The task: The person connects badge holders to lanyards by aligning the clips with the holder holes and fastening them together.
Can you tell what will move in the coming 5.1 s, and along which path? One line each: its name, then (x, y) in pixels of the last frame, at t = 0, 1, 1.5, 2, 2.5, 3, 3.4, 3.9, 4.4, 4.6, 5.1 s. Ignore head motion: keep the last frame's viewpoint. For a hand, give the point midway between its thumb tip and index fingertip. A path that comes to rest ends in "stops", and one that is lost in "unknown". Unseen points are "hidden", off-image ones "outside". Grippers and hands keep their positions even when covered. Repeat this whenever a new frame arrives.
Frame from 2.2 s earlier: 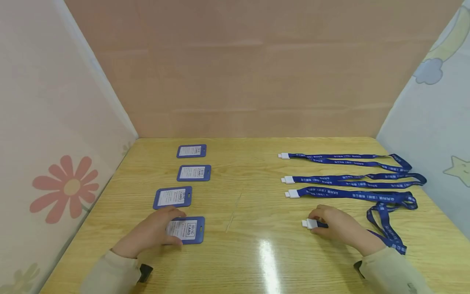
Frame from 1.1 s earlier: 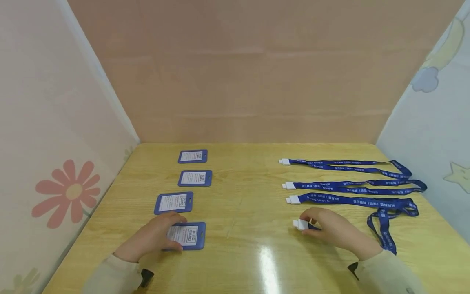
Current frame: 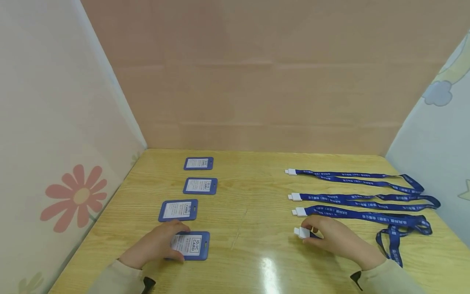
blue lanyard with white clip: (392, 243) (389, 244) (383, 247) (375, 249) (367, 248) (356, 244) (350, 242) (343, 240) (339, 240) (338, 241) (334, 240)
right hand: (307, 240) (297, 240) (290, 239) (282, 240) (276, 240) (269, 241) (264, 242) (260, 244) (257, 244) (256, 244) (253, 245)

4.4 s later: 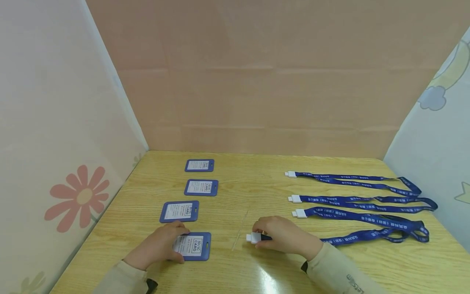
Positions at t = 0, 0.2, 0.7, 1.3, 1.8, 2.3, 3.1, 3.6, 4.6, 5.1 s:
blue lanyard with white clip: (339, 240) (338, 241) (334, 240) (323, 242) (315, 243) (311, 243) (307, 243) (304, 243) (299, 243) (297, 243)
right hand: (258, 244) (257, 244) (254, 245) (243, 247) (237, 251) (233, 251) (228, 251) (226, 252) (221, 253) (220, 253)

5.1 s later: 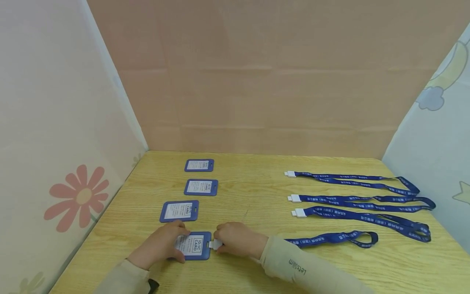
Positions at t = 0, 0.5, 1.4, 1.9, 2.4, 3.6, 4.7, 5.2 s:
left hand: (189, 252) (189, 251) (190, 251) (189, 252) (188, 253) (189, 250) (186, 218) (180, 215)
right hand: (220, 253) (220, 253) (218, 252) (216, 252) (223, 244) (305, 213) (301, 205) (292, 205)

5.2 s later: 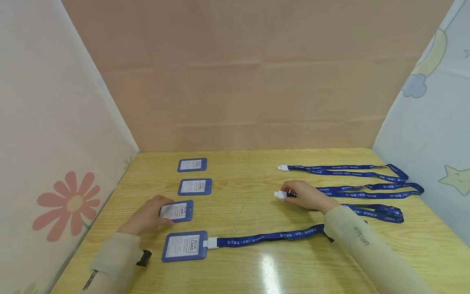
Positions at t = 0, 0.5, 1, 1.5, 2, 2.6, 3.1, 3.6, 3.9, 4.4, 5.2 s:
blue lanyard with white clip: (351, 208) (350, 208) (347, 208) (344, 207) (340, 206) (335, 206) (331, 206) (326, 205) (323, 205) (317, 204) (309, 204)
right hand: (286, 199) (284, 199) (281, 199) (277, 200) (273, 201) (269, 201) (263, 200) (257, 200) (253, 200) (245, 202) (237, 204)

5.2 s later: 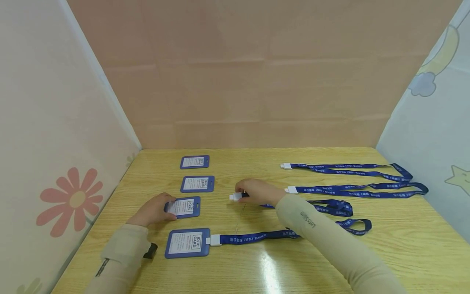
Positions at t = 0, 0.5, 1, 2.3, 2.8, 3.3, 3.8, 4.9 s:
blue lanyard with white clip: (313, 203) (308, 203) (304, 202) (291, 202) (289, 203) (287, 203) (282, 203) (276, 204)
right hand: (240, 202) (237, 202) (232, 203) (221, 205) (221, 205) (218, 206) (215, 208) (210, 209)

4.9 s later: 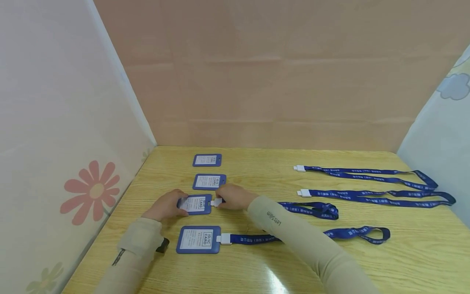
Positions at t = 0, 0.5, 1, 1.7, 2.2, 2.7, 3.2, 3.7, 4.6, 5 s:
blue lanyard with white clip: (288, 206) (286, 206) (283, 206) (283, 206) (282, 206) (281, 205) (280, 204) (279, 206) stops
left hand: (189, 208) (189, 209) (190, 208) (191, 208) (191, 209) (191, 209) (193, 208) (191, 210) (194, 204) (206, 185)
right hand: (220, 208) (220, 209) (219, 209) (218, 209) (217, 208) (217, 208) (216, 206) (217, 209) (307, 196) (314, 195)

